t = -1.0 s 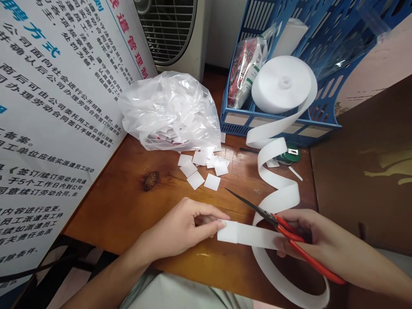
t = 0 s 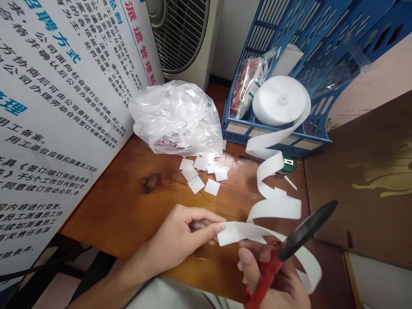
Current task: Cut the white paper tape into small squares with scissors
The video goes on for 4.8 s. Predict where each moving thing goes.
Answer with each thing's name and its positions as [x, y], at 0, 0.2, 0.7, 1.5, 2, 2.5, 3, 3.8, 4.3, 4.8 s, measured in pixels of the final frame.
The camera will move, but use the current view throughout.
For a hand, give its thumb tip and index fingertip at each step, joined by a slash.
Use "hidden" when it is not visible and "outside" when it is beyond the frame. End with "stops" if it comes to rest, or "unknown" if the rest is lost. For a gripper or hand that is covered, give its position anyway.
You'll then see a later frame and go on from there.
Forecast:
red-handled scissors: [281, 253] [301, 249] [284, 237] [284, 244] [289, 239] [279, 237] [321, 252] [335, 249] [310, 243] [288, 237]
long white tape strip: [270, 210] [269, 205] [270, 205] [275, 208] [272, 206] [271, 200] [264, 189] [267, 196] [267, 196] [260, 189]
small white tape square: [227, 233] [232, 233] [229, 226] [233, 231] [243, 237] [255, 244] [266, 251] [274, 234] [255, 242] [246, 237]
left hand: [225, 227]/[229, 228] [229, 230]/[235, 224] [235, 231]/[235, 219] [237, 236]/[230, 233] [229, 256]/[256, 237] [242, 262]/[264, 251] [243, 234]/[239, 200] [262, 238]/[258, 236] [248, 248]/[260, 232] [236, 229]/[255, 229]
right hand: [240, 240]/[257, 261] [243, 232]/[262, 254] [239, 229]/[257, 243] [240, 238]/[259, 250] [246, 246]/[262, 253] [242, 255]/[256, 252] [269, 252]/[286, 261] [274, 238]/[293, 246] [257, 242]/[274, 248] [249, 248]/[265, 248]

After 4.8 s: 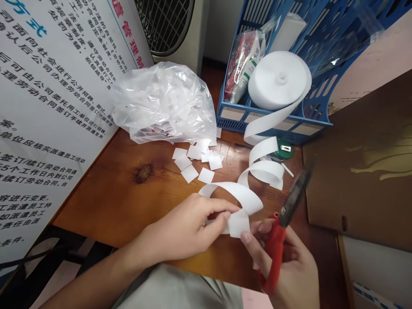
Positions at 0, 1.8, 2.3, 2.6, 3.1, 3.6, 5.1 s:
red-handled scissors: [282, 223] hidden [372, 267] [356, 262] [331, 256] [300, 220] [281, 218]
long white tape strip: [254, 176] [248, 172] [279, 197] [251, 182] [250, 180] [258, 185] [255, 161]
small white tape square: [239, 224] hidden [306, 257] [296, 256] [279, 254] [259, 227] [208, 189]
left hand: [228, 217]/[247, 216] [222, 216]/[219, 206] [159, 149]/[196, 133] [269, 260]/[269, 233] [263, 242]/[275, 219] [264, 253]/[270, 204] [205, 185]/[212, 189]

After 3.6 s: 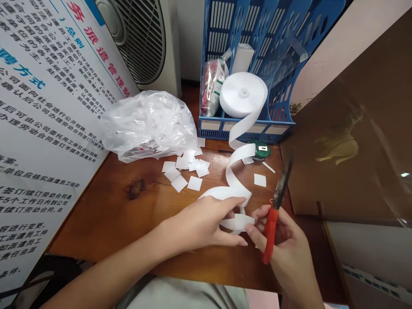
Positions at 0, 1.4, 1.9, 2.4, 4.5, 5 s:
red-handled scissors: [275, 210] [266, 213] [269, 226] stops
long white tape strip: [237, 185] [226, 164] [205, 182] [206, 164] [259, 204] [201, 224]
small white tape square: [244, 223] [190, 194] [85, 261] [160, 202] hidden hidden
left hand: [247, 246]/[250, 201] [187, 191]/[193, 193] [108, 248]/[119, 250] [157, 199]/[163, 199] [230, 180]/[240, 149] [139, 157]/[157, 154]
right hand: [247, 229]/[258, 219] [277, 234]/[269, 227] [245, 165]/[240, 157] unknown

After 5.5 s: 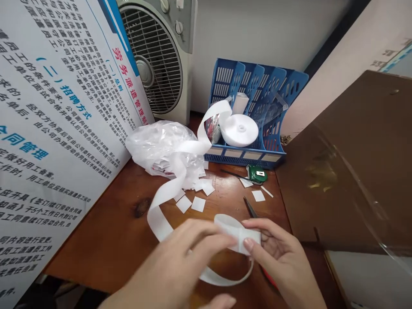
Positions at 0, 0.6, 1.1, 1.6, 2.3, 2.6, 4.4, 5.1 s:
long white tape strip: [160, 219] [216, 188] [214, 187] [233, 199] [229, 190] [232, 189] [235, 184] [234, 188]
small white tape square: [250, 240] [232, 222] [222, 217] [202, 217] [206, 230] [210, 229] [230, 232] [211, 227]
left hand: [218, 294]/[231, 250] [221, 237]/[232, 204] [224, 220]/[232, 209] [206, 221]/[209, 212] [202, 227]/[198, 235] [209, 227]/[202, 231] [210, 222]/[207, 224] [208, 222]/[210, 224]
right hand: [244, 240]/[243, 225] [223, 229]/[232, 211] [208, 232]/[231, 201] [231, 237]/[219, 231] [220, 217]/[214, 212] [223, 228]/[215, 217] [224, 237]/[232, 229] [216, 229]/[217, 223]

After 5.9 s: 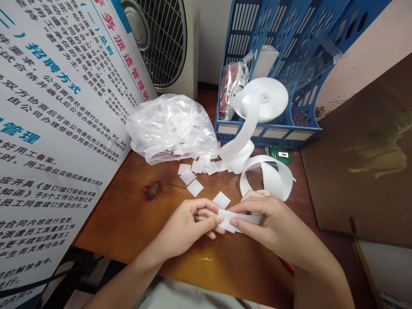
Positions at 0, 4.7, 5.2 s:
small white tape square: [227, 221] hidden [320, 237]
left hand: [228, 224]/[222, 218] [196, 186]/[199, 188] [317, 235]/[308, 236]

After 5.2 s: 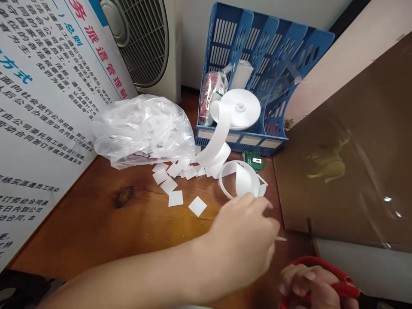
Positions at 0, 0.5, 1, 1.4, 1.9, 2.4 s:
red-handled scissors: hidden [329, 283] [259, 233] [271, 222] [255, 234] [256, 235]
long white tape strip: [238, 174] [232, 167] [227, 188] [230, 188] [225, 181] [224, 182]
small white tape square: [279, 239] [285, 191] [190, 214] [198, 254] [192, 232] [206, 227]
left hand: [276, 238]/[270, 239] [275, 194]/[275, 194] [197, 226]/[191, 237] [190, 257]/[186, 255] [196, 242]/[199, 232] [206, 227]/[216, 221]

